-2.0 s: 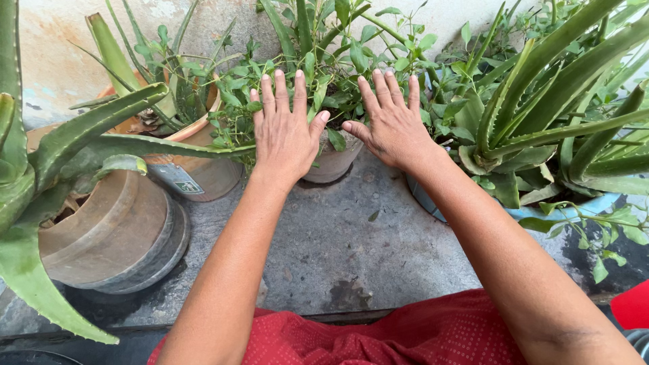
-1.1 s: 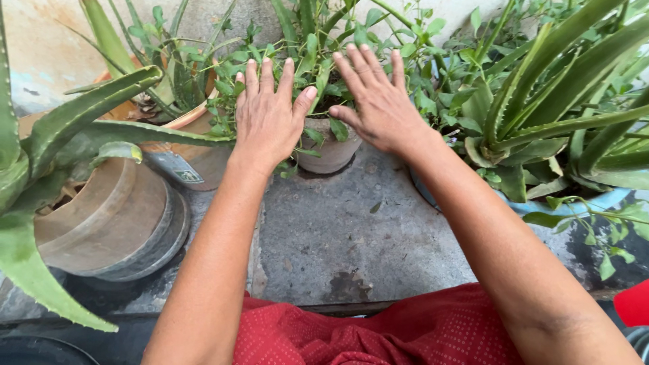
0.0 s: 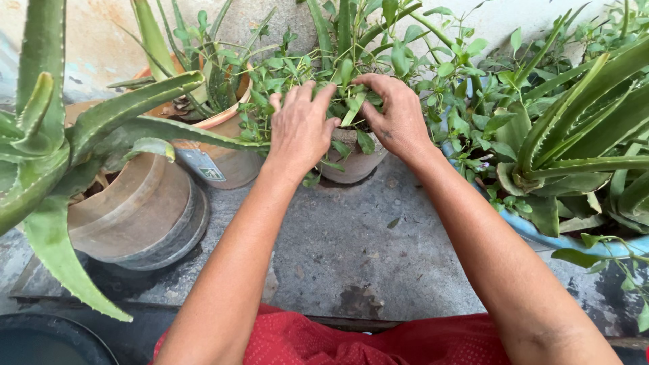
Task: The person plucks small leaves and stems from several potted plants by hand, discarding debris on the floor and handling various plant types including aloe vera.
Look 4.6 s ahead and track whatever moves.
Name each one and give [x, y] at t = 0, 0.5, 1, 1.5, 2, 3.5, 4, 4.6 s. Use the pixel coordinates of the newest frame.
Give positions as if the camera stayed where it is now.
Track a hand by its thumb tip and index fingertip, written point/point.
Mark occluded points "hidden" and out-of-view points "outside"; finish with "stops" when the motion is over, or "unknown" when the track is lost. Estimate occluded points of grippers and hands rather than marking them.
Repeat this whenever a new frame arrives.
left hand: [337, 123]/[330, 84] [330, 122]/[319, 79] [351, 134]/[333, 82] [367, 115]/[372, 96] [368, 117]/[369, 103] [370, 130]/[367, 98] [372, 153]/[365, 121] [372, 150]/[369, 117]
right hand: [363, 102]/[359, 78] [371, 111]/[371, 99] [368, 126]/[366, 111] [367, 124]/[367, 114] [364, 123]/[363, 108] [393, 118]/[377, 77] [374, 136]/[364, 107] [389, 139]/[377, 101]

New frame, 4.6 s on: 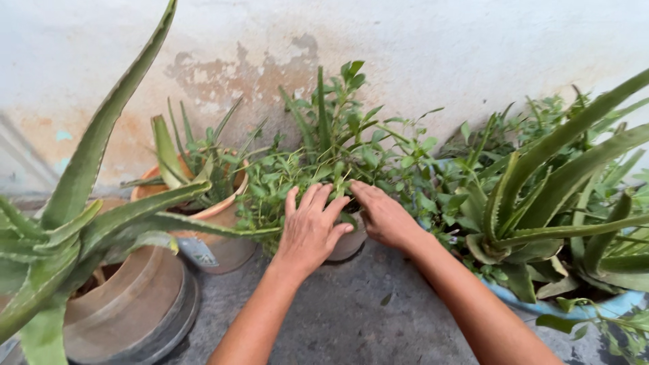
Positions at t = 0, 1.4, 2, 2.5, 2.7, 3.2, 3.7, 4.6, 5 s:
left hand: [349, 226]/[343, 199] [336, 218]/[332, 181] [340, 216]/[329, 178] [340, 216]/[331, 177] [344, 223]/[335, 183] [343, 221]/[335, 182] stops
right hand: [365, 214]/[352, 183] [365, 211]/[349, 177] [369, 209]/[363, 169] [374, 206]/[365, 166] [376, 212]/[369, 171] [369, 220]/[360, 180] [365, 222]/[357, 181] [393, 252]/[386, 205] [402, 252]/[397, 205]

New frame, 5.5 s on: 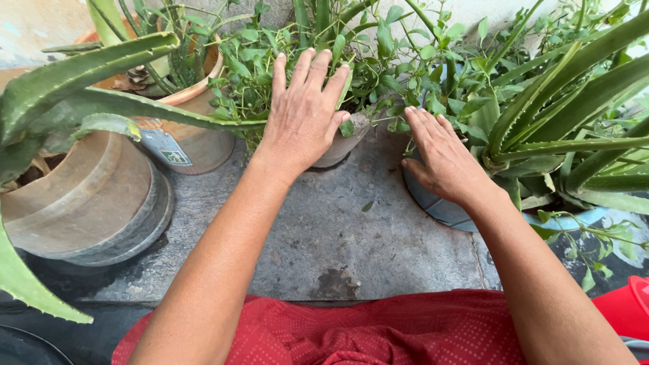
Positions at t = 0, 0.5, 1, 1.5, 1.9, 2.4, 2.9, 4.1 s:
left hand: [347, 116]/[344, 65] [344, 118]/[341, 67] [342, 119]/[341, 71] [341, 117]/[337, 66] [340, 117]/[335, 66] [337, 119]/[333, 65] [335, 114]/[329, 61] [335, 121]/[330, 65]
right hand: [406, 163]/[410, 109] [406, 163]/[409, 107] [408, 162]/[413, 105] [408, 165]/[412, 108] [405, 170]/[408, 115] [397, 168]/[400, 113] [390, 177]/[391, 122] [401, 175]/[403, 121]

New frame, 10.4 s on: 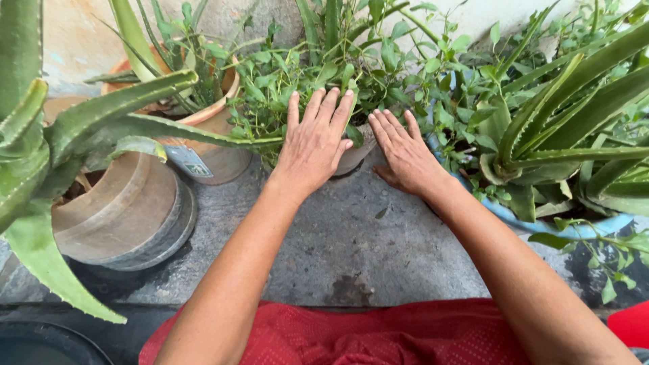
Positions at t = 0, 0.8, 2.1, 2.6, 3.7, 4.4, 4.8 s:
left hand: [349, 141]/[348, 91] [354, 140]/[351, 97] [354, 150]/[349, 109] [360, 151]/[351, 102] [346, 143]/[335, 132] [329, 183]/[325, 150] [326, 179]/[320, 147]
right hand: [376, 170]/[373, 115] [349, 151]/[355, 95] [355, 145]/[364, 84] [358, 154]/[355, 99] [374, 111]/[372, 79] [348, 152]/[342, 138] [346, 162]/[350, 127]

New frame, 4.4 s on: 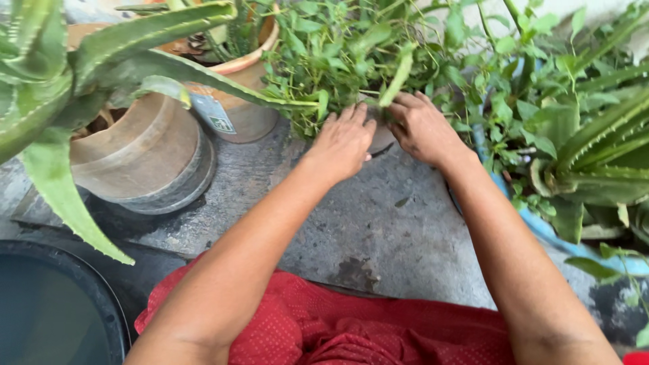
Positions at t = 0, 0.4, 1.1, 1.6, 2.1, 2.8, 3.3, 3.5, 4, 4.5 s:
left hand: [366, 157]/[369, 121] [363, 153]/[364, 117] [364, 151]/[364, 117] [372, 145]/[378, 105] [379, 137]/[386, 90] [368, 135]/[377, 96] [372, 137]/[379, 99] [371, 137]/[378, 99] [367, 135]/[371, 82] [358, 130]/[354, 78]
right hand: [393, 128]/[389, 111] [386, 139]/[398, 101] [376, 136]/[390, 87] [391, 110]/[398, 75] [392, 113]/[396, 83] [402, 119]/[411, 78] [411, 124]/[419, 83] [409, 126]/[419, 83] [394, 132]/[416, 70] [381, 131]/[394, 62]

